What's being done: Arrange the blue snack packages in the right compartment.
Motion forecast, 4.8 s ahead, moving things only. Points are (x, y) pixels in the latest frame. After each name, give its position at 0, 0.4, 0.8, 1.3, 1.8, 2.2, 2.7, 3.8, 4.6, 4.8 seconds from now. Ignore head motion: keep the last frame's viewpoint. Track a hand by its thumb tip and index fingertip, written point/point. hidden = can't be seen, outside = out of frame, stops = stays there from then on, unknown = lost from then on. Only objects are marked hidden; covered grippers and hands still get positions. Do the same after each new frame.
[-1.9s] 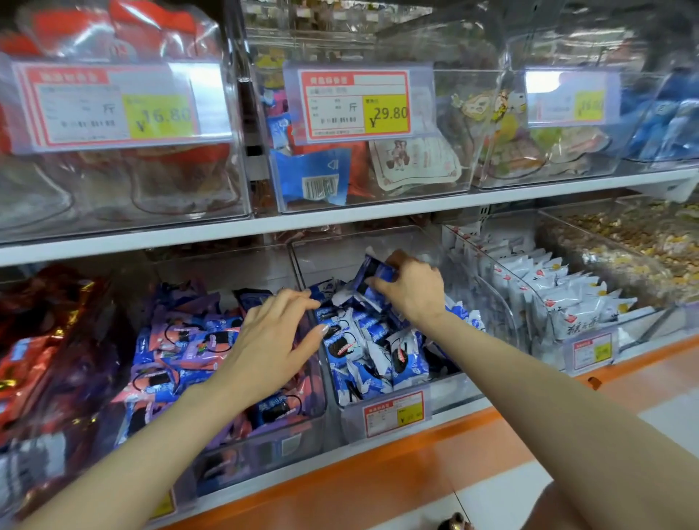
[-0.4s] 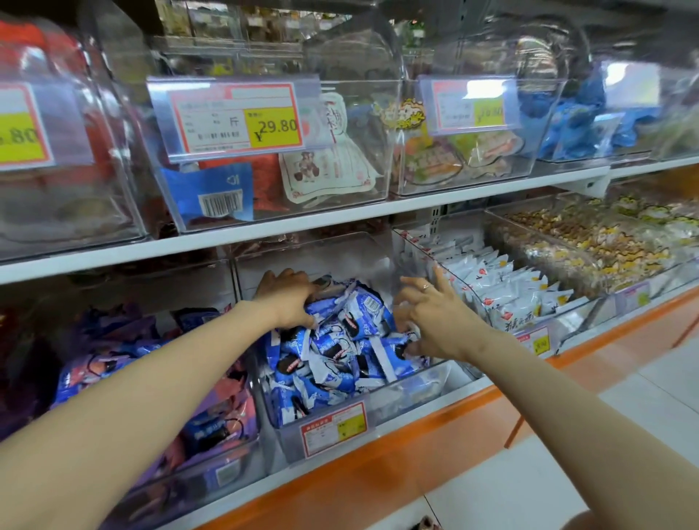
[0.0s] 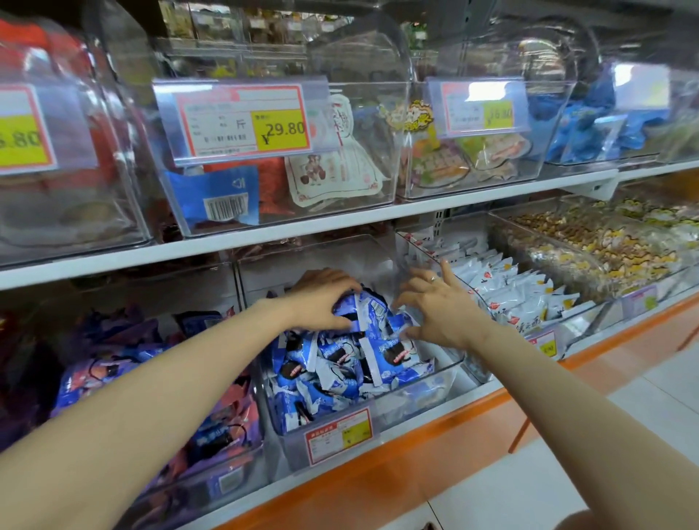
blue and white cookie packet: (391, 353) (391, 353) (391, 353) (403, 358) (383, 287) (354, 300) hidden hidden hidden hidden
left hand: (359, 322)/(363, 283) (359, 314)/(364, 296) (328, 276)/(323, 268) (366, 321)/(386, 286) (347, 291)/(337, 273) (335, 318)/(342, 298) (381, 385)/(413, 347) (382, 388)/(404, 362) (300, 340)/(300, 324) (261, 364)/(270, 351)
right hand: (394, 331)/(388, 302) (397, 349)/(386, 315) (404, 321)/(405, 327) (412, 326)/(407, 331) (400, 269)/(396, 275) (358, 276)/(345, 272) (414, 307)/(405, 303) (418, 310)/(406, 309) (339, 376)/(324, 368) (344, 373)/(328, 375)

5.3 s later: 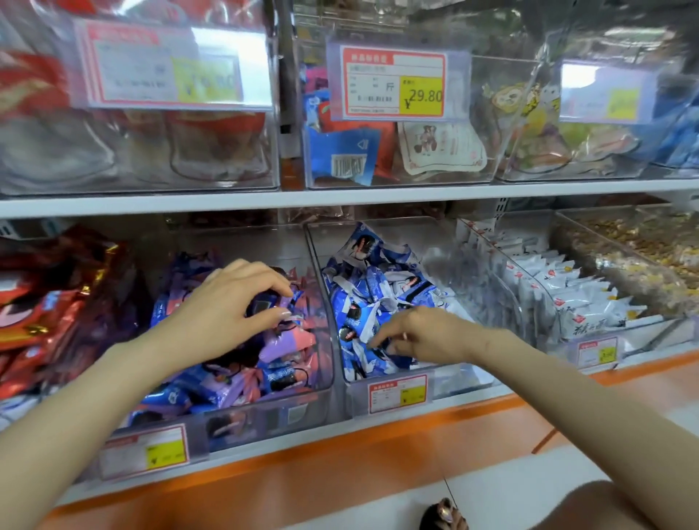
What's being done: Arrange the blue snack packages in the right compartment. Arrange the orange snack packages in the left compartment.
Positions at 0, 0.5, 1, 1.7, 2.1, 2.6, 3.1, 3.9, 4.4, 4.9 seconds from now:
left hand: (291, 311)/(295, 299) (273, 334)/(279, 320) (160, 317)/(168, 295) outside outside outside outside outside outside outside
right hand: (386, 344)/(367, 343) (367, 324)/(359, 323) (266, 302)/(247, 287) (25, 381)/outside (10, 378)/outside outside outside outside outside outside

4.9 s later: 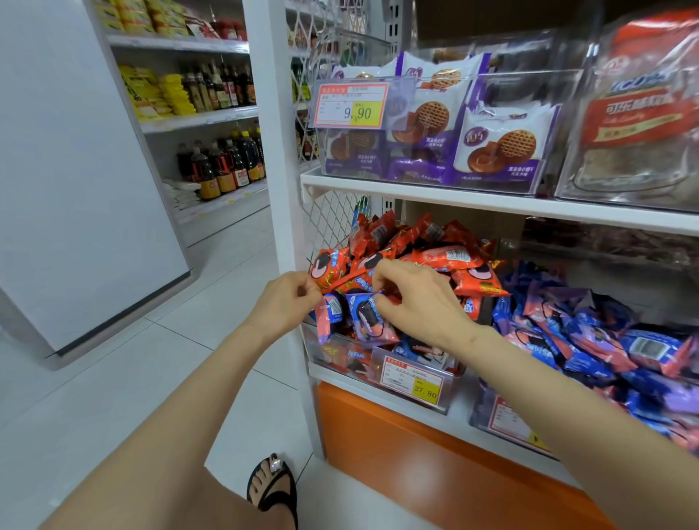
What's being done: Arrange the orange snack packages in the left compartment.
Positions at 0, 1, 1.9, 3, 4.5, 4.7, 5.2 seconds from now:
pink and blue cookie packet: (329, 315) (333, 324) (560, 329) hidden hidden hidden hidden
pink and blue cookie packet: (369, 318) (378, 314) (596, 310) (585, 303) stops
left hand: (313, 290)/(313, 299) (325, 288)/(319, 300) (551, 287)/(542, 282) (429, 334)/(442, 298) (366, 270)/(354, 261) (369, 268)/(354, 260) (371, 286)/(362, 276)
right hand: (378, 293)/(377, 289) (387, 289)/(390, 284) (612, 298)/(605, 284) (464, 306)/(460, 279) (410, 307)/(400, 282) (414, 306)/(410, 293) (413, 295)/(408, 281)

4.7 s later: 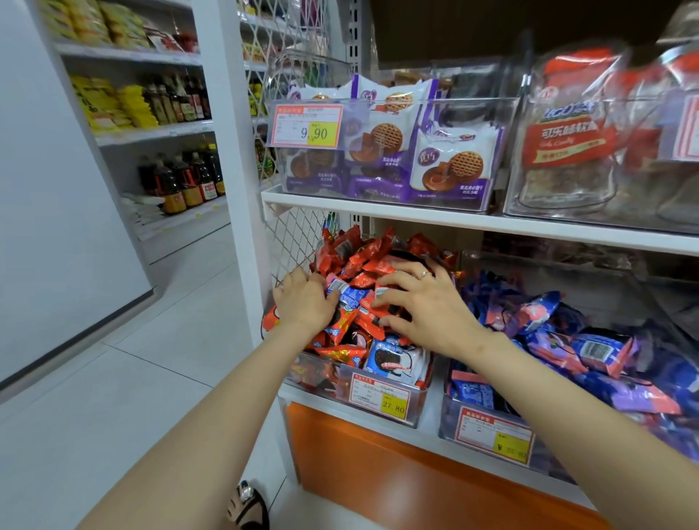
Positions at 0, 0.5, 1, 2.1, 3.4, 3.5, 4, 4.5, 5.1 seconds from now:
pink and blue cookie packet: (346, 293) (346, 294) (353, 293) (412, 315) (410, 310) (411, 309) (395, 287) (457, 284) (606, 405)
blue and white cookie packet: (395, 362) (395, 362) (395, 362) (395, 362) (404, 358) (402, 359) (409, 316) (487, 318) outside
left hand: (335, 284)/(321, 276) (337, 302)/(328, 292) (331, 311)/(338, 277) (377, 326)/(358, 329) (401, 361)/(379, 326) (399, 365)/(389, 335) (399, 321)/(394, 304) (456, 302)/(461, 293) (604, 432)/(562, 423)
right hand: (380, 321)/(376, 308) (379, 310)/(373, 296) (349, 297)/(358, 278) (412, 321)/(407, 300) (410, 310)/(408, 280) (410, 310)/(409, 281) (421, 283)/(412, 286) (488, 332)/(483, 294) outside

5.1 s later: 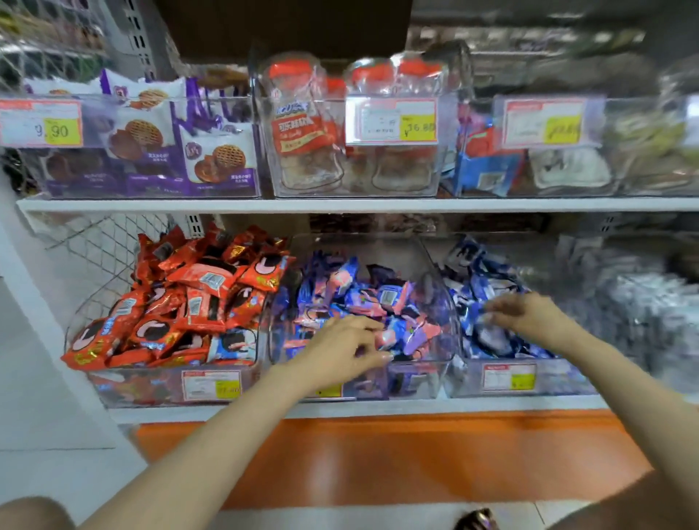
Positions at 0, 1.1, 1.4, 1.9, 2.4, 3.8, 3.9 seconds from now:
orange cookie packet: hidden (236, 279) (212, 281) (223, 300) (218, 292) (208, 291) (206, 287)
left hand: (389, 353)/(368, 356) (205, 324)/(206, 280) (196, 325)/(182, 257) (233, 304)/(207, 254) (216, 293)/(194, 250) (209, 306)/(198, 258) (214, 312)/(199, 256)
right hand: (482, 319)/(484, 314) (247, 295)/(248, 259) (211, 296)/(207, 259) (227, 284)/(229, 265) (237, 323)/(238, 262) (250, 288)/(253, 290) (252, 281)/(250, 290)

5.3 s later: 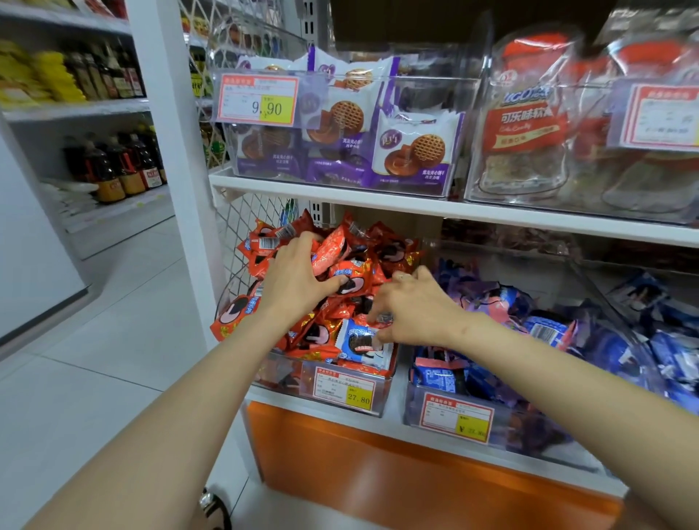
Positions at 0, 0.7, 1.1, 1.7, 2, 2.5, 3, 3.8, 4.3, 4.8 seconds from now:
pink and blue cookie packet: hidden (376, 310) (380, 302) (362, 348) (363, 345) (363, 350) (378, 318) (482, 292) (484, 317) hidden
blue and white cookie packet: (364, 344) (364, 344) (364, 344) (364, 344) (347, 345) (347, 345) (351, 307) (447, 280) (458, 297) (500, 292)
left hand: (345, 273)/(318, 238) (344, 275)/(317, 240) (329, 274)/(310, 245) (325, 278)/(312, 246) (327, 277)/(314, 247) (327, 278)/(314, 247) (330, 274)/(318, 247) (388, 310)/(381, 282) (457, 316)/(457, 274) (473, 298)/(474, 274)
right hand: (366, 334)/(366, 313) (387, 282)/(387, 286) (391, 277)/(392, 286) (363, 361)/(383, 327) (362, 363)/(373, 323) (367, 365)/(368, 327) (374, 338)/(374, 297) (469, 310)/(473, 274) (473, 340)/(477, 283) (493, 302)/(496, 277)

